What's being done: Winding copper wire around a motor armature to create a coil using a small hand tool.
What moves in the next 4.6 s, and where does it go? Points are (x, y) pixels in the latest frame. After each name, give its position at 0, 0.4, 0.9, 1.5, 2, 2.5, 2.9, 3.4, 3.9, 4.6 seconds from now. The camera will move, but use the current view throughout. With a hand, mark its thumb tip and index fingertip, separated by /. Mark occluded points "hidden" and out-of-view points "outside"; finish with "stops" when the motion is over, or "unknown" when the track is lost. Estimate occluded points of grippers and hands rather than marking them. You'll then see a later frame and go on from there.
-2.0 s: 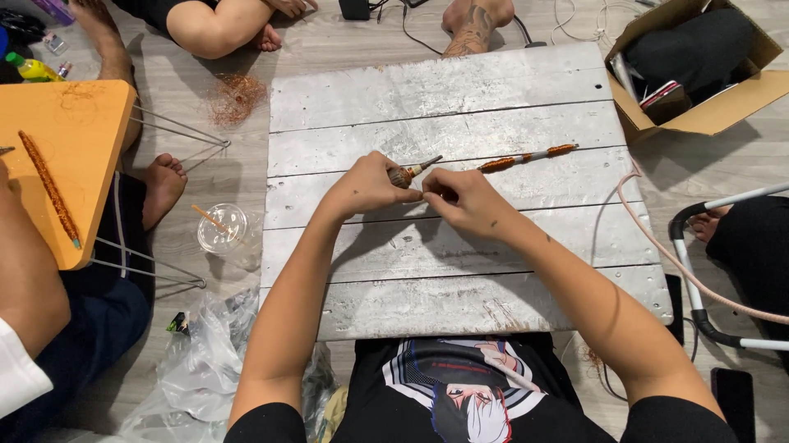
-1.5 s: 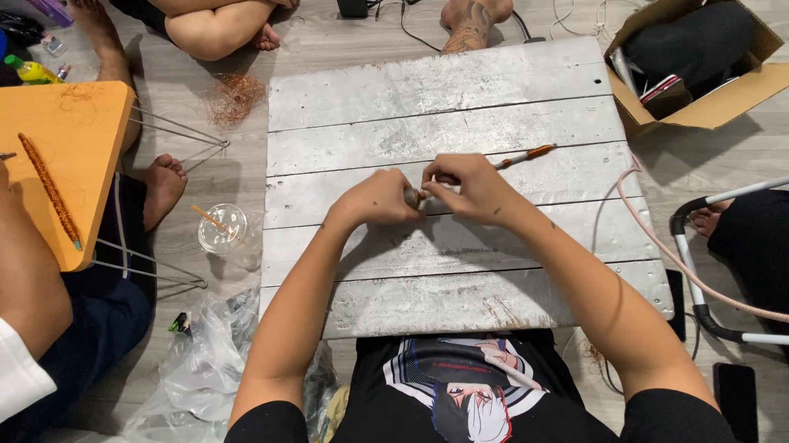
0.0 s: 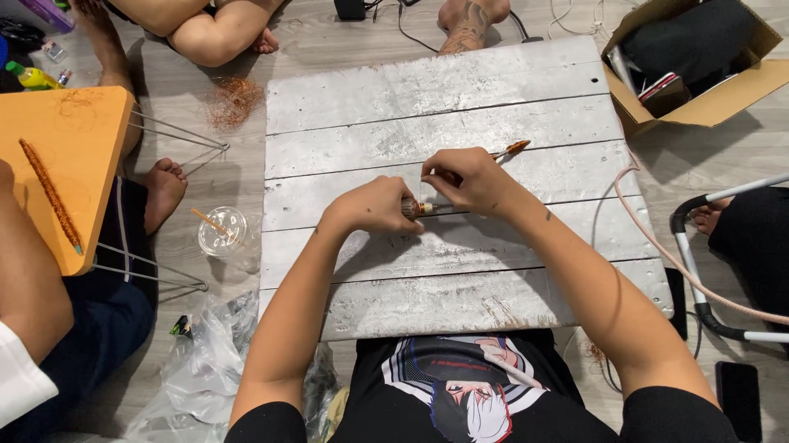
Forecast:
small motor armature with metal shaft: (418, 209) (401, 165) (398, 150) (300, 111) (225, 113) (230, 105) (365, 135) (407, 162) (425, 209) (423, 215)
thin winding stick wrapped with copper wire at both ends: (485, 161) (483, 174) (483, 161) (499, 148) (567, 136) (554, 139) (524, 144) (531, 132) stops
left hand: (420, 231)/(404, 230) (419, 187)/(408, 178) (420, 155)/(413, 165) (304, 102)/(315, 108) (221, 101)/(230, 103) (233, 97)/(243, 100) (377, 147)/(382, 145) (420, 173)/(420, 173) (425, 226)/(417, 226) (422, 234)/(413, 232)
right hand: (426, 174)/(424, 173) (426, 183)/(421, 180) (430, 164)/(432, 156) (459, 143)/(453, 132) (531, 114)/(530, 105) (523, 114)/(525, 106) (499, 131)/(489, 114) (421, 185)/(422, 180) (433, 185)/(437, 183) (434, 179)/(436, 178)

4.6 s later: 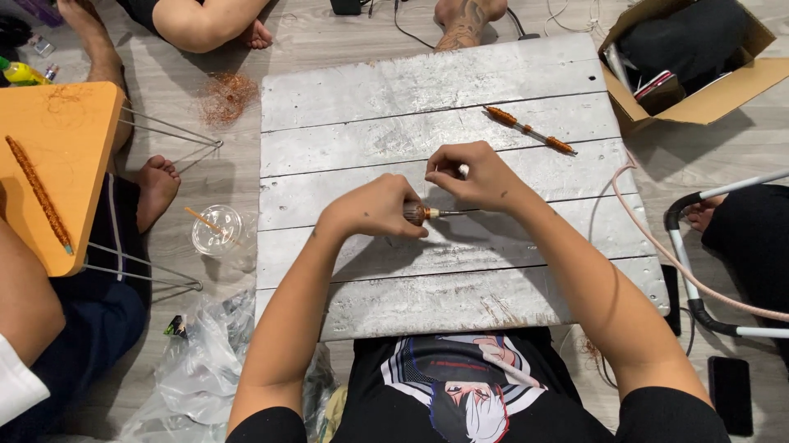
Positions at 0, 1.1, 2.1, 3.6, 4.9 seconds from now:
small motor armature with metal shaft: (420, 213) (400, 172) (410, 198) (427, 207) (423, 179)
thin winding stick wrapped with copper wire at both ends: (529, 130) (529, 130) (529, 130) (526, 154) (538, 151)
left hand: (419, 233)/(410, 231) (406, 192)/(387, 200) (416, 218)/(410, 217) (429, 223)/(408, 231) (435, 195)/(408, 205)
right hand: (431, 177)/(433, 176) (421, 195)/(423, 195) (422, 184)/(420, 183) (432, 185)/(431, 183) (444, 178)/(444, 178)

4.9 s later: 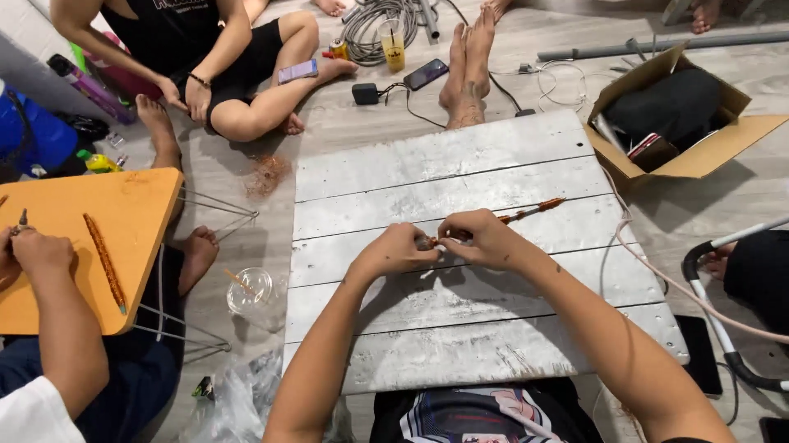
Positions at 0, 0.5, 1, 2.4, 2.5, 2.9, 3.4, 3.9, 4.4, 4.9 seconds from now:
small motor armature with metal shaft: (427, 242) (422, 232) (416, 236) (419, 235) (427, 246) (419, 235) (394, 211) (323, 187) (273, 188) (319, 187)
thin winding stick wrapped with copper wire at both ends: (523, 214) (517, 218) (510, 218) (505, 219) (503, 217) (481, 209) (476, 211) (515, 216) (579, 201) (530, 212)
left hand: (438, 256)/(415, 266) (431, 240)/(417, 260) (431, 248)/(410, 262) (430, 243)/(413, 257) (433, 256)/(416, 268) (431, 257)/(417, 253) (407, 210)/(403, 227) (329, 182)/(339, 195) (269, 184)/(287, 192) (322, 180)/(332, 194)
right hand: (444, 241)/(444, 240) (442, 245)/(439, 244) (435, 244)/(434, 245) (441, 241)/(441, 240) (443, 239)/(442, 237) (438, 247)/(438, 247) (448, 248)/(442, 226) (476, 205)/(471, 199) (553, 173)/(553, 175) (491, 188)/(499, 190)

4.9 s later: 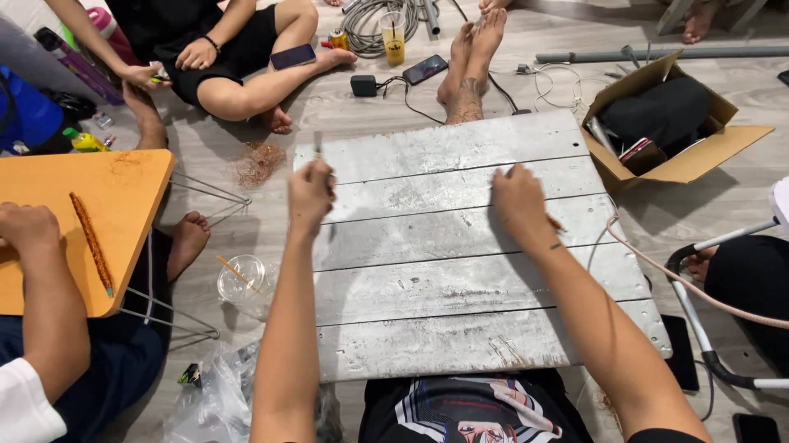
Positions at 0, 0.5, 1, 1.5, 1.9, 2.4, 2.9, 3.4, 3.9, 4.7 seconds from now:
small motor armature with metal shaft: (320, 166) (413, 203) (418, 213) (434, 252) (415, 212) (421, 239) (398, 208) (402, 212) (405, 217) (409, 221)
thin winding stick wrapped with copper wire at both ends: (530, 203) (510, 208) stops
left hand: (325, 159)/(333, 174) (425, 209)/(419, 217) (426, 222)/(419, 235) (443, 262)/(418, 272) (427, 221)/(414, 238) (435, 248)/(411, 260) (410, 214)/(388, 226) (407, 224)/(395, 228) (414, 228)/(400, 229) (417, 228)/(406, 235)
right hand: (493, 178)/(500, 180) (452, 208)/(447, 185) (440, 225)/(438, 226) (445, 226)/(441, 226) (432, 229)/(430, 230) (438, 233)/(436, 233) (424, 225)/(414, 176) (346, 210)/(349, 199) (424, 236)/(409, 200) (471, 158)/(462, 156)

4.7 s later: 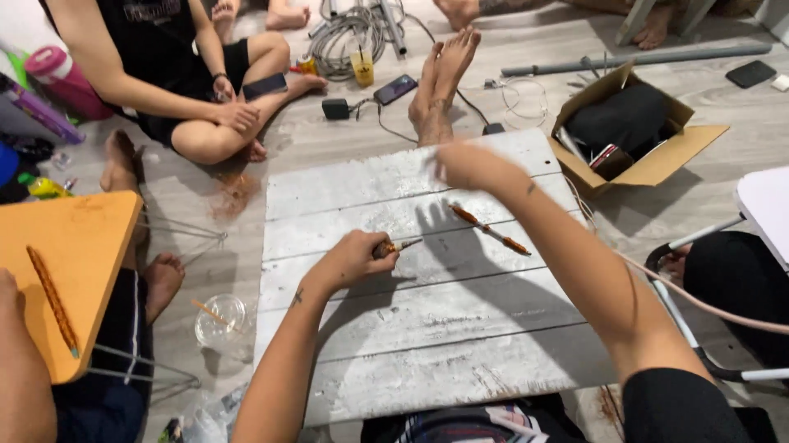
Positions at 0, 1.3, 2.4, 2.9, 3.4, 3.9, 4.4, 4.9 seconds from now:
small motor armature with metal shaft: (387, 249) (378, 238) (375, 232) (381, 236) (369, 231) (378, 237) (388, 256) (359, 215)
left hand: (396, 255)/(386, 262) (388, 247)/(377, 255) (388, 240)/(376, 256) (391, 243)/(381, 256) (382, 238)/(375, 250) (389, 252)/(377, 254) (408, 285)/(393, 274) (374, 215)/(364, 226)
right hand: (445, 182)/(437, 181) (433, 192)/(416, 189) (398, 248)/(413, 221) (394, 248)/(396, 240) (408, 244)/(406, 250) (392, 246)/(392, 246) (393, 250)/(394, 248) (427, 305)/(423, 231)

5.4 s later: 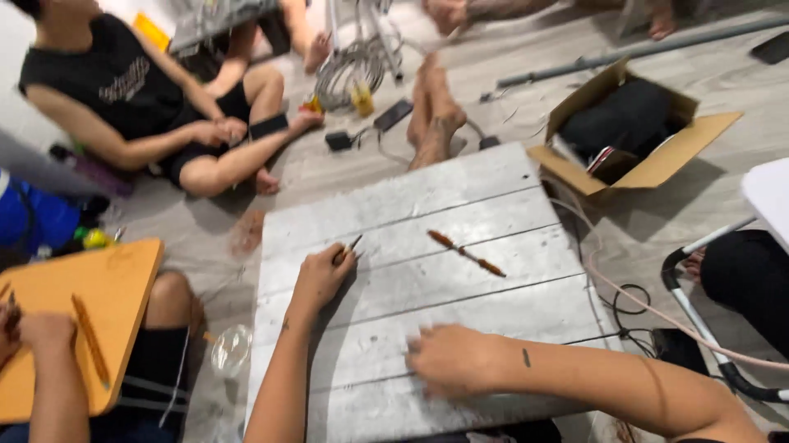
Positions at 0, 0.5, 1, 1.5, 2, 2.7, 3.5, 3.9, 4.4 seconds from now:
small motor armature with metal shaft: (343, 253) (337, 252) (342, 253) (338, 255) (334, 258) (333, 261) (331, 262) (343, 278) (348, 288)
left hand: (353, 257)/(344, 262) (347, 253)/(342, 260) (351, 256)/(345, 260) (346, 255)/(342, 259) (341, 260)/(336, 266) (341, 263)/(338, 264) (341, 263)/(338, 265) (356, 280)/(352, 283) (361, 292)/(355, 298)
right hand: (433, 392)/(426, 364) (459, 440)/(459, 440) (426, 370)/(453, 401) (400, 341)/(406, 356) outside outside (406, 293)/(385, 288) (361, 275)/(360, 243) (371, 284)/(374, 289)

